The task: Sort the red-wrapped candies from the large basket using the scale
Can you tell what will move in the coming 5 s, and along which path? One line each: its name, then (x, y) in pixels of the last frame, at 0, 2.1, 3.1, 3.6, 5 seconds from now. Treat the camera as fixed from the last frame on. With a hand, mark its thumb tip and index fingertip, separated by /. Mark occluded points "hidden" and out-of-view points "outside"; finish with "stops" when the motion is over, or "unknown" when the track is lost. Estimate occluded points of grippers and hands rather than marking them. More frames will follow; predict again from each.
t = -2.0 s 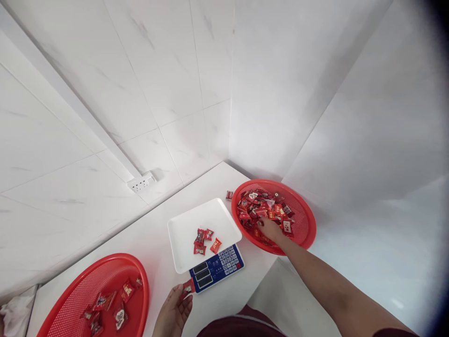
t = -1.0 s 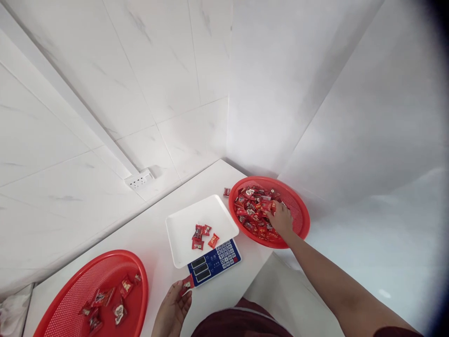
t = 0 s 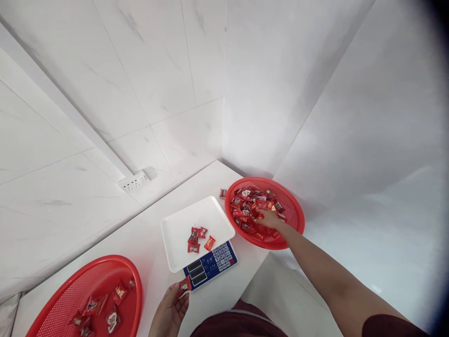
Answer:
small red-wrapped candy: (185, 285) hidden (192, 268) (203, 279) (202, 305)
red candy packet with white label: hidden hidden (238, 236) (225, 253) (164, 228)

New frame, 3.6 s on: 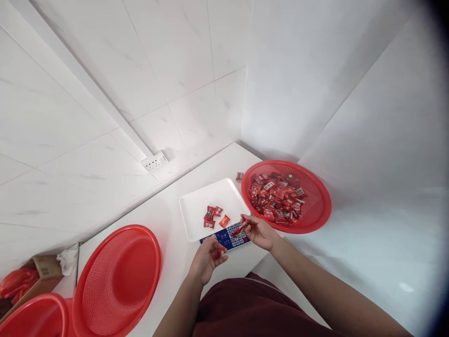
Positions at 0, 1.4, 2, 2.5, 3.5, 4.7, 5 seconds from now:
small red-wrapped candy: (218, 249) (217, 269) hidden hidden hidden hidden hidden
red candy packet with white label: (239, 229) (183, 203) (183, 204) (199, 212) stops
left hand: (216, 236)/(217, 241) (224, 252)/(224, 257) (188, 216)/(182, 205) (198, 221)/(197, 211) (218, 258)/(222, 260) (205, 249)/(205, 250) (213, 250)/(214, 247)
right hand: (243, 216)/(243, 215) (218, 259)/(215, 245) (231, 260)/(229, 252) (234, 252)/(233, 243) (221, 259)/(219, 246) (276, 190)/(273, 192) (260, 206)/(257, 213)

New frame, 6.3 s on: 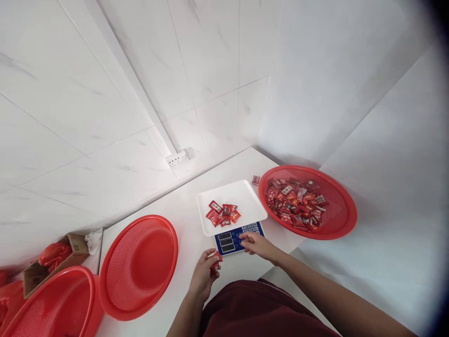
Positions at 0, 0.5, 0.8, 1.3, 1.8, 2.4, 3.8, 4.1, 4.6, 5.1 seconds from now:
red candy packet: (214, 217) (214, 217) (214, 217) (214, 217) (214, 217) (214, 217) (214, 217) (214, 217) (214, 217) (212, 208)
small red-wrapped candy: hidden hidden hidden hidden hidden hidden (243, 252) (243, 266) (263, 236) (287, 223)
left hand: (219, 256)/(215, 251) (221, 259)/(218, 262) (220, 259)/(218, 266) (234, 255)/(232, 263) (238, 263)/(238, 273) (238, 262)/(237, 275) (227, 251)/(223, 250) (238, 260)/(232, 254) (230, 234)/(225, 215) (218, 221)/(221, 208)
right hand: (241, 243)/(239, 238) (253, 257)/(250, 254) (251, 259)/(249, 256) (238, 275)/(232, 261) (240, 265)/(242, 273) (236, 270)/(243, 275) (244, 259)/(239, 252) (238, 249)/(234, 254) (256, 223)/(256, 229) (280, 210)/(283, 213)

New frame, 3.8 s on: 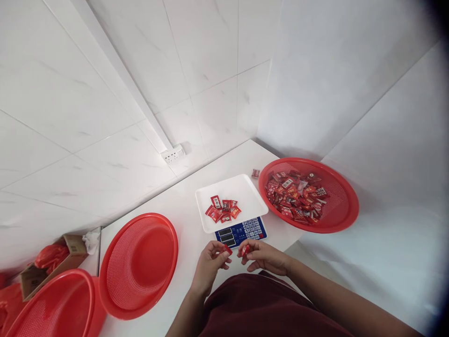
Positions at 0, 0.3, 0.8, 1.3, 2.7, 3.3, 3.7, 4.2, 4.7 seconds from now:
orange-red wrapped candy: (235, 212) (235, 212) (235, 212) (235, 212) (235, 207) (207, 201) (190, 219) (166, 245) (166, 245)
bunch of small red candies: (227, 210) (227, 210) (227, 210) (227, 210) (228, 207) (204, 203) (185, 219) (159, 240) (159, 240)
red candy packet: (213, 213) (213, 213) (213, 213) (212, 204) (168, 265) stops
small red-wrapped candy: (227, 250) (235, 253) hidden hidden hidden hidden hidden (233, 222) (214, 204)
small red-wrapped candy: (245, 250) (246, 265) (265, 233) (289, 220) (288, 220) (288, 221) (285, 221) (250, 232) (231, 214)
left hand: (229, 251)/(225, 249) (240, 259)/(234, 252) (231, 232)/(226, 212) (218, 217)/(220, 204) (238, 209)/(236, 201) (210, 201)/(207, 201) (167, 238)/(161, 234) (240, 222)/(241, 220) (222, 218)/(216, 215)
right hand: (247, 258)/(241, 250) (240, 249)/(236, 252) (258, 220)/(257, 226) (282, 205)/(284, 208) (281, 207)/(283, 210) (281, 207)/(284, 211) (277, 208)/(280, 209) (242, 222)/(239, 221) (239, 210)/(239, 197)

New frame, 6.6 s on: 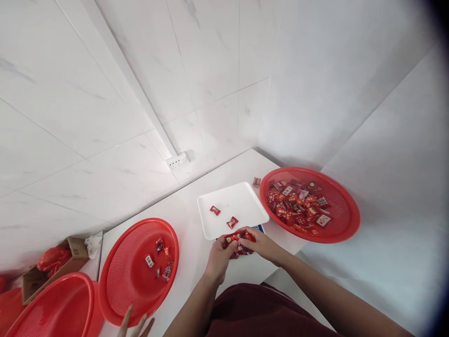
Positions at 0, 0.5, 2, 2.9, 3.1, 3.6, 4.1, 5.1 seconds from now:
red candy packet with white pattern: (232, 241) (226, 230) (216, 223) stops
red candy packet with black character: hidden (253, 245) (225, 245) (225, 243) (222, 244) (220, 244) (212, 251) (228, 210)
red candy packet with white label: hidden hidden hidden hidden hidden (264, 213) (229, 224) (229, 224)
orange-red wrapped candy: hidden hidden hidden hidden hidden (274, 214) (239, 212) (261, 244)
left hand: (239, 240)/(238, 237) (227, 233)/(222, 230) (227, 244)/(227, 241) (227, 242)/(225, 240) (225, 243)/(223, 240) (221, 244)/(220, 242) (213, 250)/(212, 249) (227, 256)/(226, 257)
right hand: (239, 241)/(236, 236) (242, 235)/(242, 233) (307, 219)/(316, 204) (296, 219)/(300, 209) unknown

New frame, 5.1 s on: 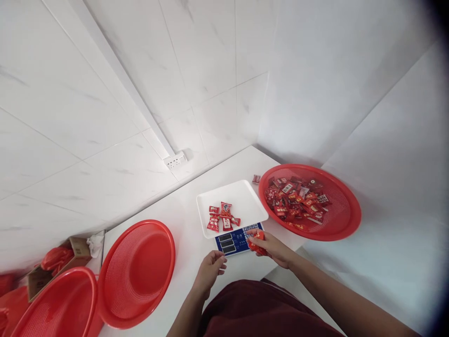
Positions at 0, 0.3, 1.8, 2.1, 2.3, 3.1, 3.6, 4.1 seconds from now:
small red-wrapped candy: (214, 210) (214, 210) (213, 210) (179, 220) (176, 224) (162, 238) stops
small red-wrapped candy: (236, 221) (236, 221) (236, 221) (236, 221) (236, 221) (232, 215) (221, 216) hidden
red candy packet with white pattern: (213, 223) (213, 223) (216, 220) (180, 229) (174, 238) (140, 286) stops
red candy packet with white label: (227, 223) (227, 223) (227, 223) (227, 223) (227, 223) (228, 215) (219, 216) hidden
orange-red wrapped candy: (259, 242) (253, 254) (292, 211) stops
left hand: (225, 255)/(225, 255) (234, 267)/(232, 268) (216, 217)/(216, 211) (179, 224)/(179, 220) (177, 228)/(172, 223) (231, 217)/(231, 210) (219, 217)/(221, 211) (168, 247)/(164, 242)
right hand: (249, 237)/(248, 234) (243, 258)/(246, 258) (287, 212)/(289, 218) stops

